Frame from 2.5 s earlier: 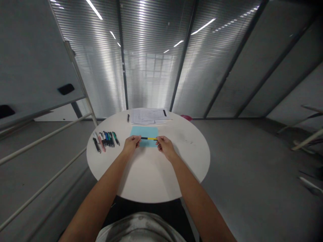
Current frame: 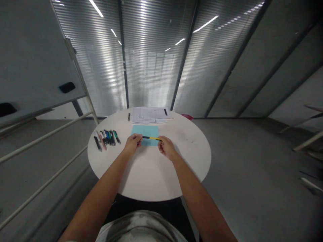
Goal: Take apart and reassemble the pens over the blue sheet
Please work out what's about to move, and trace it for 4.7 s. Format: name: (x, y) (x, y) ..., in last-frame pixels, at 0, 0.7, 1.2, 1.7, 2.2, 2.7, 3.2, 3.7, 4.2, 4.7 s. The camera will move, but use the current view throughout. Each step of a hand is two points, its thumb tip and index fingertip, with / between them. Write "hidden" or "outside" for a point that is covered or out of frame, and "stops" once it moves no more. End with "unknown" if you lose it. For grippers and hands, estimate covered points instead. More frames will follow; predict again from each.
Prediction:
yellow pen with black grip: (151, 138) (154, 137) (157, 136) (157, 136) (157, 136) (156, 139) (156, 139) (156, 138) (163, 136) (158, 138)
small pen tip cone: hidden (139, 137) (142, 142) stops
left hand: (143, 135)/(140, 138) (139, 135)/(139, 137) (143, 144)/(143, 142) (145, 143)/(143, 140) (142, 144)/(142, 140) (142, 140)/(142, 138) (144, 141)/(144, 139) (144, 138)/(143, 139) (139, 135)/(138, 135) (140, 139)/(140, 138)
right hand: (160, 137)/(158, 138) (162, 137)/(161, 137) (164, 136)/(164, 136) (164, 136)/(164, 136) (164, 136)/(163, 136) (164, 137)/(163, 138) (163, 137)/(163, 138) (163, 137)/(163, 138) (171, 136)/(171, 137) (163, 135)/(163, 136)

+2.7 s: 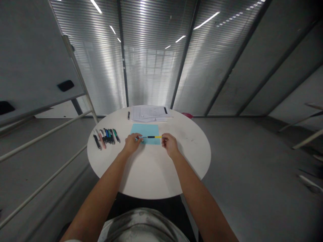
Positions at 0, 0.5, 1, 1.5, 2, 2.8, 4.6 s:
yellow pen with black grip: (156, 137) (156, 138) (156, 136) (164, 134) (159, 137) (163, 134) (157, 139)
thin pen refill: (145, 137) (145, 138) (145, 136) (144, 132) (145, 137) (145, 137) (155, 141)
right hand: (164, 136)/(164, 136) (163, 136)/(163, 136) (164, 136)/(163, 136) (171, 134)/(171, 136) (164, 133)/(164, 135) (164, 135)/(164, 133) (163, 139)/(161, 137)

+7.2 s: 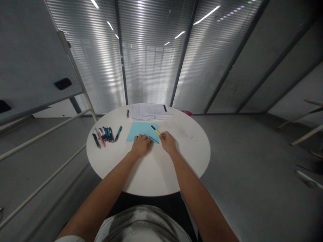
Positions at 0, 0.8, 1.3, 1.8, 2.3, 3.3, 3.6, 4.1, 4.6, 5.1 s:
yellow pen with black grip: (157, 131) (157, 133) (157, 133) (156, 133) (156, 133) (150, 134) stops
left hand: (150, 144)/(152, 141) (149, 143)/(153, 141) (150, 144)/(152, 143) (152, 144)/(152, 145) (151, 144)/(151, 144) (141, 130)/(141, 129) (139, 129)/(139, 128) (141, 131)/(141, 129) stops
right hand: (161, 136)/(161, 135) (160, 136)/(160, 136) (160, 137)/(160, 136) (160, 137)/(160, 136) (159, 137)/(159, 137) (154, 138)/(155, 137) stops

